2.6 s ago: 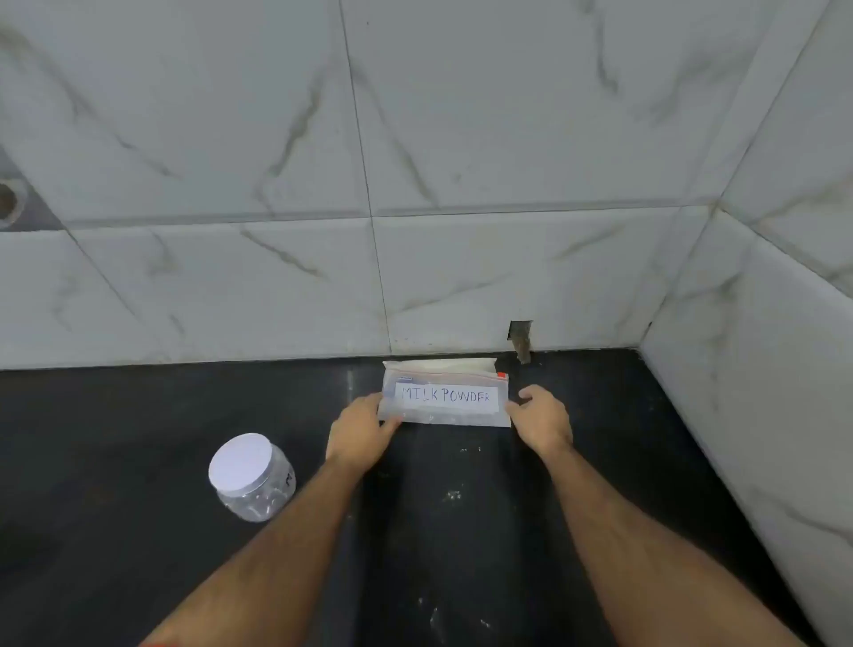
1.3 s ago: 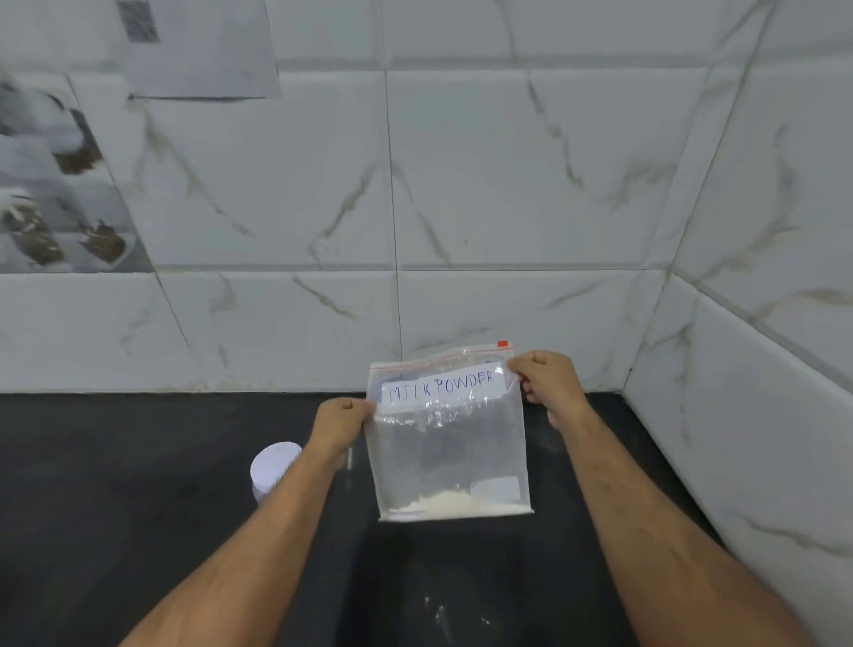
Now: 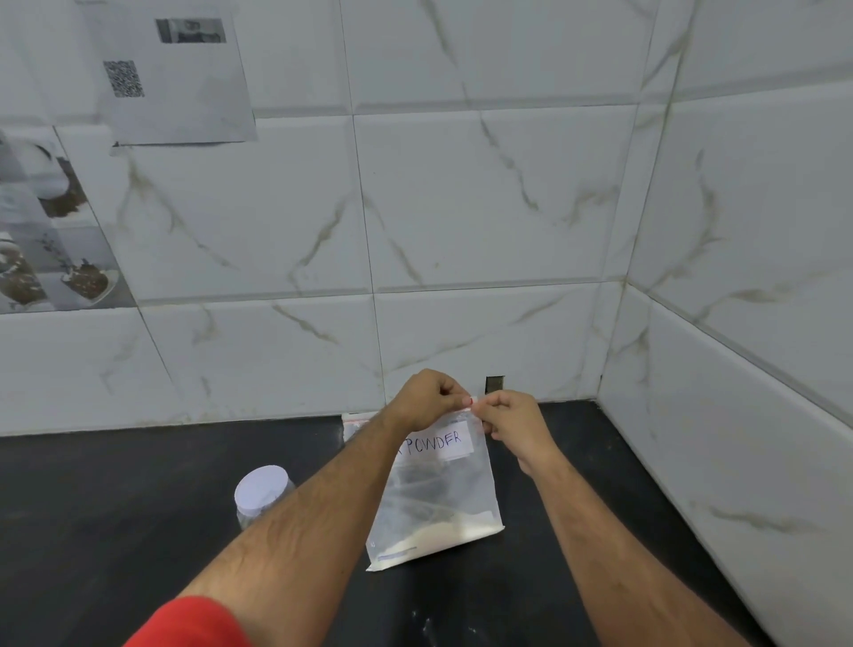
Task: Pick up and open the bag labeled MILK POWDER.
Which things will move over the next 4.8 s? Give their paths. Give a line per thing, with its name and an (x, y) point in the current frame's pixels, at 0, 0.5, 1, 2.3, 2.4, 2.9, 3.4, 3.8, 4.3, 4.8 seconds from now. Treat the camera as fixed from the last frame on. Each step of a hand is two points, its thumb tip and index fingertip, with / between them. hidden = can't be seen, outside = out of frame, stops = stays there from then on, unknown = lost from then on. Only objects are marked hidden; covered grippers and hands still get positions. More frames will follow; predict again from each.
clear zip bag labeled MILK POWDER: (433, 487) (435, 487) (429, 479) (439, 460) (440, 458) (438, 446) (442, 455) (443, 455) (432, 445) (408, 427)
left hand: (469, 401)/(467, 405) (468, 398)/(465, 406) (441, 399)/(438, 406) (384, 398)/(383, 404) (377, 398)/(376, 404) (368, 378)/(362, 378) (418, 391)/(420, 411) (421, 399)/(426, 411) (402, 395)/(400, 406) (373, 364)/(363, 375)
right hand: (474, 407)/(474, 415) (477, 400)/(476, 407) (488, 400)/(483, 405) (485, 397)/(484, 403) (488, 396)/(487, 404) (479, 395)/(478, 402) (471, 412)/(471, 414) (452, 401)/(466, 408) (474, 385)/(472, 388) (469, 388)/(461, 397)

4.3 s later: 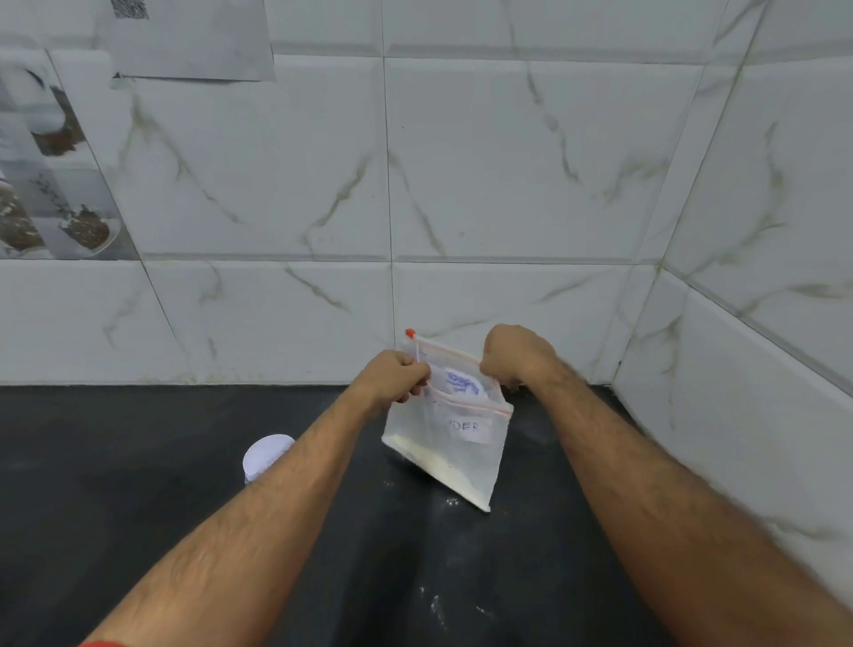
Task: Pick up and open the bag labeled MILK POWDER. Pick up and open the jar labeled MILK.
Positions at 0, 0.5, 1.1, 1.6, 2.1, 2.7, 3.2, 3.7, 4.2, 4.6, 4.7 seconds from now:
clear zip bag labeled MILK POWDER: (450, 426) (424, 405) (448, 432) (441, 450) stops
clear plastic jar labeled MILK: (283, 519) (283, 519) (283, 519) (283, 519) (283, 519) (30, 572) (93, 591) (80, 618) (94, 613) (125, 603) (141, 593)
round white jar lid: (268, 455) (268, 455) (268, 455) (268, 455) (268, 455) (270, 476) (289, 467) (296, 469) (304, 471) (310, 473) (321, 466)
left hand: (422, 373)/(420, 384) (392, 337)/(381, 348) (452, 384)/(435, 395) (360, 415)/(356, 414) (260, 483)/(243, 439) (278, 509)/(268, 455) (297, 480)/(303, 490) (305, 456)/(322, 462) (311, 455)/(324, 463) (295, 458)/(310, 462) (293, 474)/(304, 448)
right hand: (498, 367)/(496, 370) (491, 369)/(482, 378) (503, 417)/(501, 421) (477, 411)/(472, 404) (313, 497)/(317, 456) (315, 527)/(303, 488) (302, 513)/(328, 492) (271, 542)/(310, 506) (276, 542)/(327, 489) (288, 544)/(347, 480) (290, 543)/(353, 477)

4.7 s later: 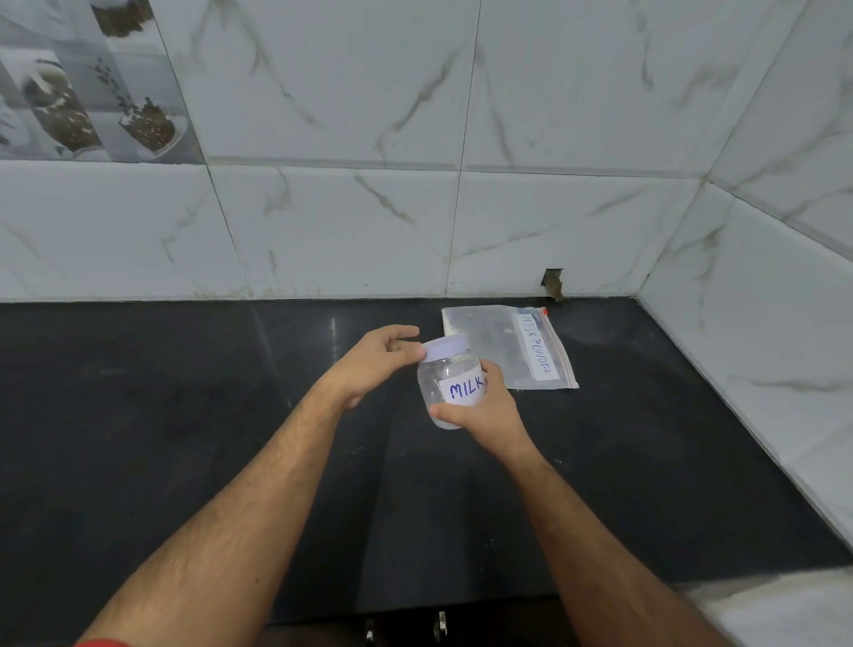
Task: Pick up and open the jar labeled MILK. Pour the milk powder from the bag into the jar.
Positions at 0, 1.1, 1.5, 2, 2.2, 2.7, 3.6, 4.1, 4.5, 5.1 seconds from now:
clear plastic jar labeled MILK: (452, 387) (448, 379) (443, 384) (443, 394) (446, 392) (449, 392) (434, 415) (390, 416) stops
round white jar lid: (444, 347) (441, 346) (439, 344) (435, 358) (419, 360) (355, 400) (338, 431) stops
left hand: (425, 352)/(421, 335) (449, 357)/(430, 310) (457, 359)/(446, 315) (463, 372)/(444, 347) (445, 344)/(438, 350) (360, 399)/(357, 395) (338, 415)/(325, 396) (353, 435)/(371, 406) (343, 421)/(348, 397) (485, 349)/(485, 336)
right hand: (428, 406)/(466, 358) (421, 409)/(464, 362) (416, 416)/(458, 363) (418, 429)/(456, 374) (424, 430)/(459, 378) (430, 425)/(463, 379) (415, 445)/(447, 397) (376, 452)/(405, 403) (393, 451)/(416, 392) (546, 365)/(551, 351)

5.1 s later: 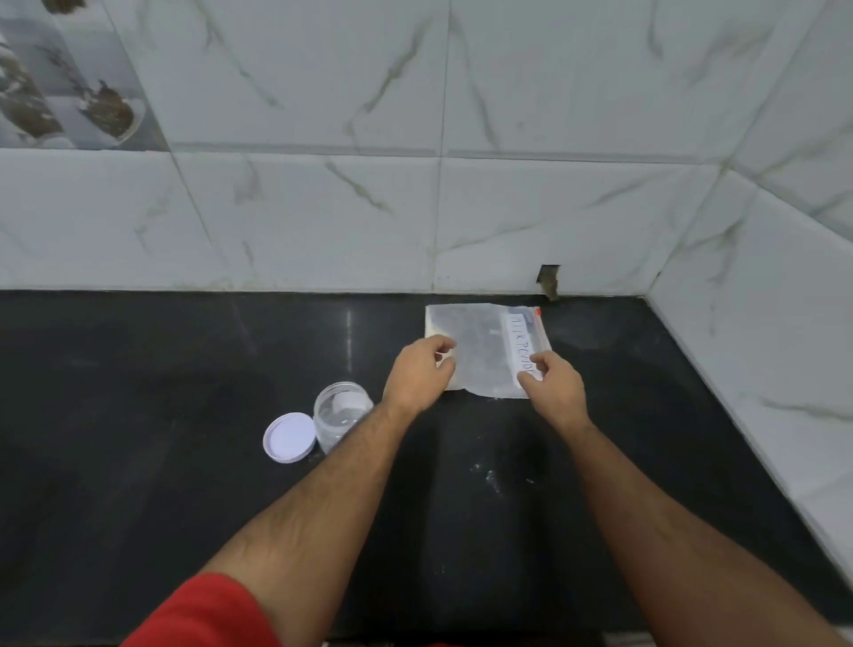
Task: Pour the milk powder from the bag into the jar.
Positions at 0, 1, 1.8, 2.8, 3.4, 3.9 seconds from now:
clear zip bag labeled MILK POWDER: (485, 350) (495, 337) (453, 321) (448, 376) (442, 382) (441, 389)
left hand: (450, 356)/(453, 342) (520, 299)/(506, 312) (425, 275)/(428, 277) (391, 351)/(413, 351) (439, 394)/(388, 293) (396, 371)/(363, 308)
right hand: (522, 375)/(531, 358) (529, 339)/(525, 329) (497, 285)/(486, 287) (486, 305)/(465, 307) (465, 319)/(442, 331) (457, 325)/(440, 331)

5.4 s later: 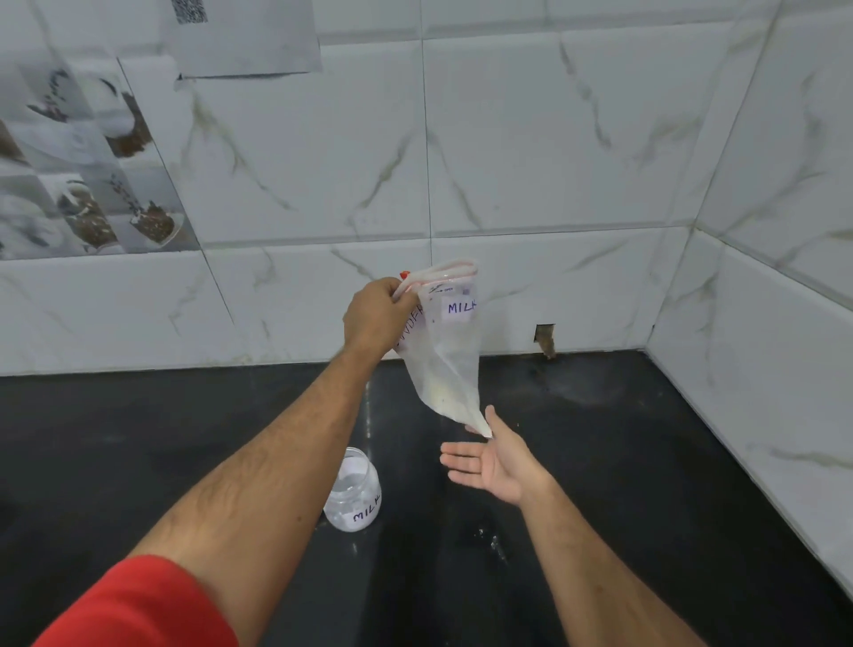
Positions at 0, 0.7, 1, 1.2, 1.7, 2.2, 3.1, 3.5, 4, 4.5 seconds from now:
clear zip bag labeled MILK POWDER: (443, 347) (414, 353) (413, 361) (414, 361) (413, 367) (408, 373) (417, 385) (422, 393) (438, 363) (483, 335)
left hand: (414, 289)/(406, 310) (386, 298)/(380, 313) (378, 309)/(366, 327) (373, 309)/(364, 327) (370, 319)/(367, 334) (359, 326)/(358, 339) (351, 343)/(350, 353) (353, 361)/(339, 374) (384, 317)/(365, 332) (419, 296)/(417, 312)
right hand: (488, 406)/(460, 426) (474, 400)/(464, 406) (469, 392)/(460, 399) (465, 405)/(466, 411) (488, 388)/(471, 395) (470, 412)/(480, 416) (506, 383)/(490, 386) (512, 375)/(491, 378) (518, 369)/(523, 358) (534, 398)/(460, 399)

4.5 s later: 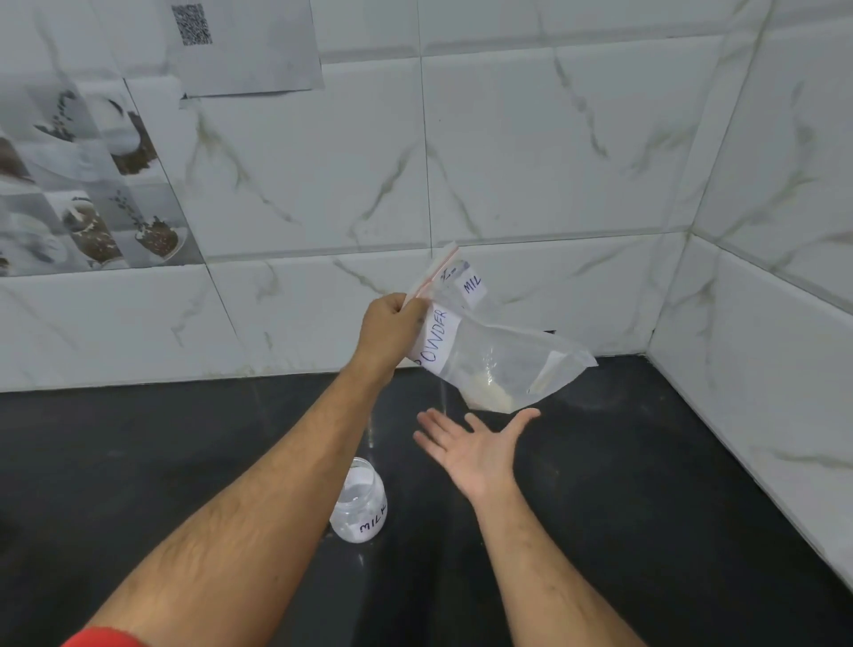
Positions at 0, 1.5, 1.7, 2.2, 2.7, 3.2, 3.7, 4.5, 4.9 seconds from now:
clear zip bag labeled MILK POWDER: (486, 343) (390, 400) (387, 406) (384, 402) (382, 408) (381, 414) (378, 414) (373, 406) (375, 407)
left hand: (422, 306)/(420, 322) (333, 426)/(340, 430) (329, 437)/(339, 445) (320, 429)/(342, 432) (333, 455)/(338, 453) (332, 464)/(330, 475) (328, 465)/(317, 479) (326, 460)/(328, 469) (323, 449)/(336, 452)
right hand: (537, 405)/(463, 407) (439, 375)/(450, 374) (437, 370)/(453, 368) (441, 373)/(452, 360) (442, 379)/(443, 362) (436, 371)/(451, 346) (438, 378)/(440, 357) (433, 375)/(423, 371) (443, 387)/(424, 382)

